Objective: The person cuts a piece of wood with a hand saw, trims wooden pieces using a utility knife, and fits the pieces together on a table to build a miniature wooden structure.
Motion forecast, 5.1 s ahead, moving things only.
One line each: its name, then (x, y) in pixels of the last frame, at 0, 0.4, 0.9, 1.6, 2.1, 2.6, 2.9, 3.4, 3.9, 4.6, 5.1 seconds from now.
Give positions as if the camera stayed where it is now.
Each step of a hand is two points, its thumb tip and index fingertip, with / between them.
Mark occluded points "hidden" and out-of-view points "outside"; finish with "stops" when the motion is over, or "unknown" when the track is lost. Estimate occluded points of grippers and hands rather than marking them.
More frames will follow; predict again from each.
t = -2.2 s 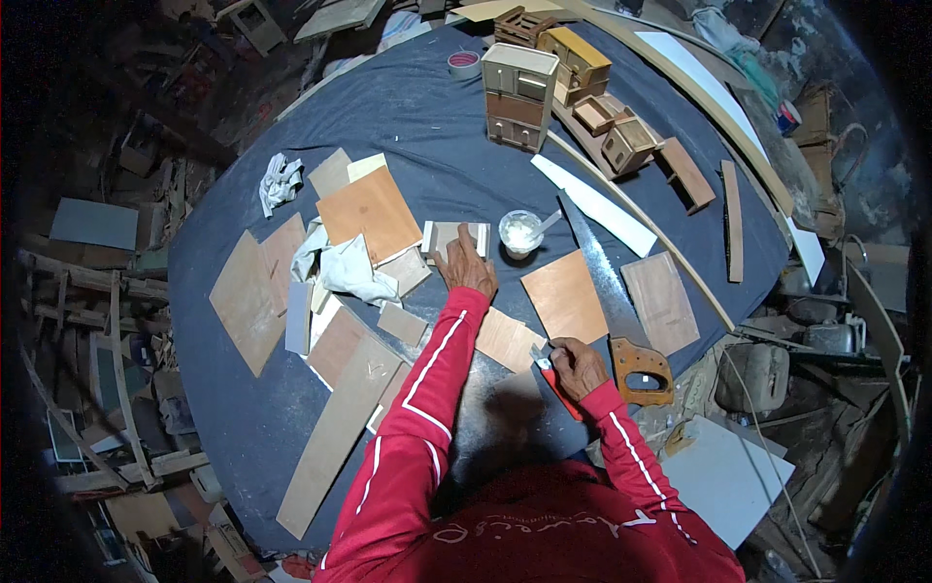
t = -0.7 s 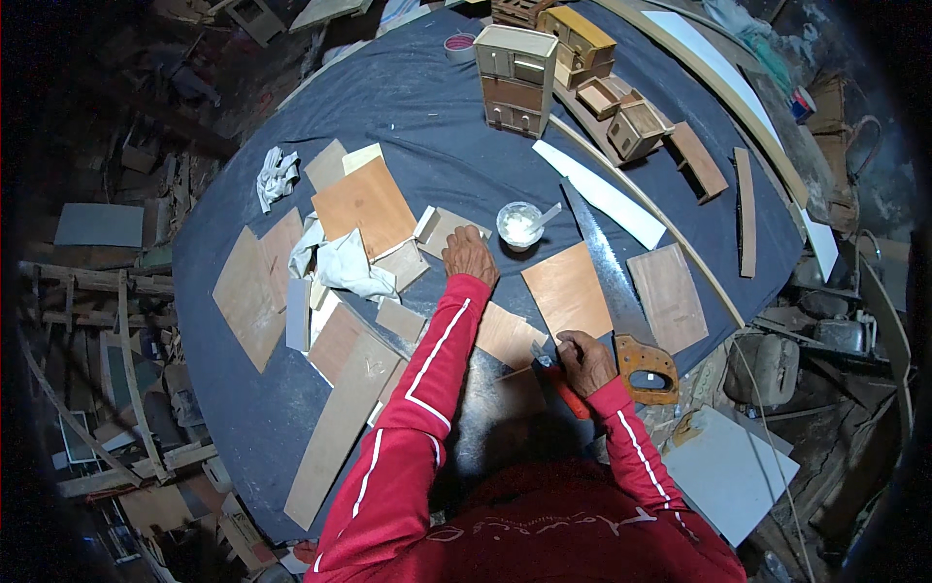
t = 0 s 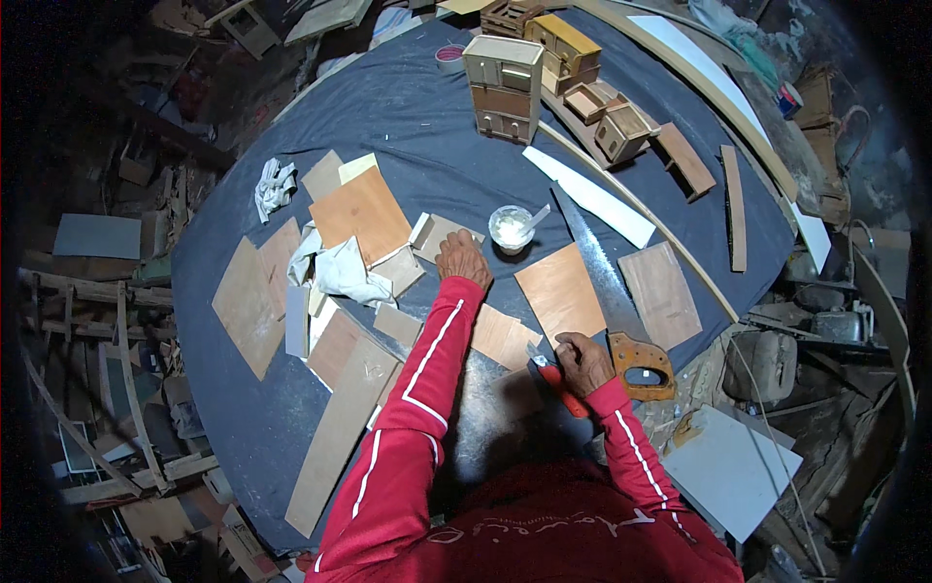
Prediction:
left hand: (474, 254)/(466, 243) (473, 257)/(466, 245) (471, 262)/(463, 248) (469, 255)/(460, 240) (452, 230)/(446, 244) (464, 247)/(463, 244) (464, 247)/(463, 249) (465, 247)/(462, 248) (463, 249)/(458, 245) (465, 247)/(468, 241) (463, 246)/(466, 240)
right hand: (563, 349)/(563, 340) (562, 347)/(561, 338) (559, 348)/(557, 340) (577, 354)/(578, 341) (524, 316)/(521, 312) (477, 245)/(476, 261) (472, 243)/(475, 262) (486, 258)/(485, 250) (467, 291)/(467, 265) (475, 284)/(484, 247) (478, 279)/(483, 247)

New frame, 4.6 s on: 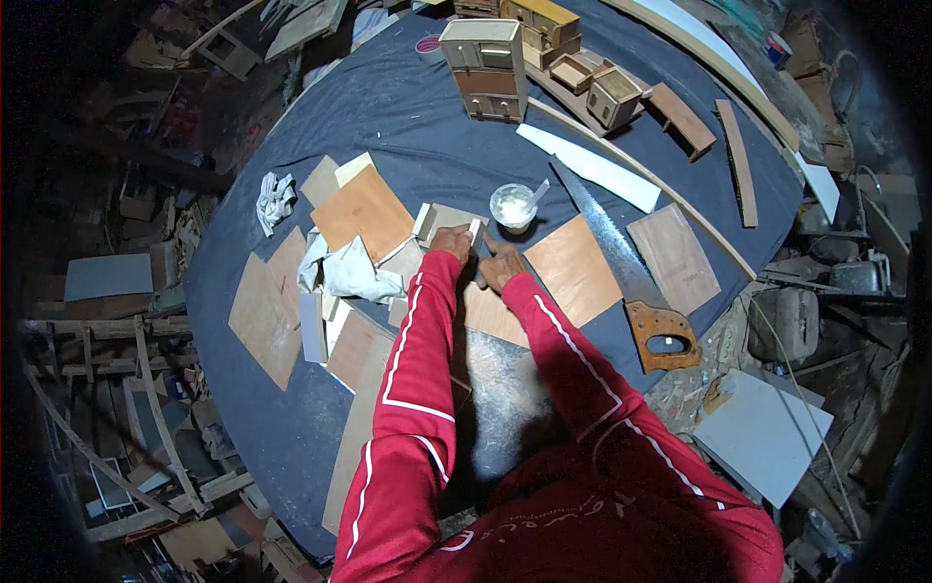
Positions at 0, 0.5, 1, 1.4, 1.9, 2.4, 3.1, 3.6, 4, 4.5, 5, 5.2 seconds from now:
left hand: (470, 233)/(473, 226) (468, 232)/(471, 226) (468, 232)/(469, 225) (466, 236)/(468, 228) (469, 235)/(468, 227) (473, 232)/(473, 228) (461, 236)/(462, 221) (481, 290)/(474, 267) (509, 357)/(503, 333) (492, 403)/(482, 379) (371, 427)/(340, 405) (370, 427)/(346, 405)
right hand: (485, 269)/(490, 231) (488, 264)/(489, 231) (480, 266)/(484, 234) (477, 265)/(477, 241) (482, 254)/(482, 233) (488, 251)/(483, 235) (514, 282)/(520, 283) (557, 307)/(554, 309) (572, 303)/(576, 311) (535, 344)/(541, 345) (561, 358)/(558, 355) (545, 380)/(541, 379)

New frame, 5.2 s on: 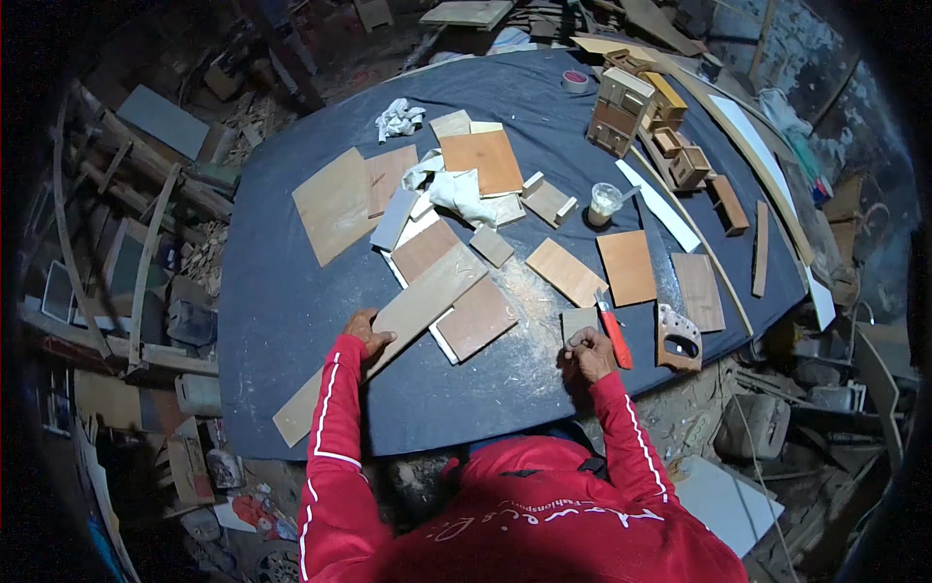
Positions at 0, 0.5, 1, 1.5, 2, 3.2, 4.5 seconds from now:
long plywood plank: (382, 338) (377, 331) (354, 313) (353, 310) (359, 308) (400, 318) (400, 318)
notched reddish-brown and white board: (454, 293) (454, 293) (456, 292) (430, 308) stops
left hand: (390, 335)/(374, 308) (393, 321)/(393, 312) (349, 308)/(350, 292) (343, 304)/(346, 291) (348, 300)/(350, 285) (428, 276)/(431, 284) (737, 481)/(770, 391)
right hand: (574, 348)/(572, 344) (560, 371)/(559, 369) (496, 327)/(527, 294) (471, 358)/(482, 339) (455, 353)/(459, 321) (584, 390)/(587, 389) (674, 394)/(678, 388)

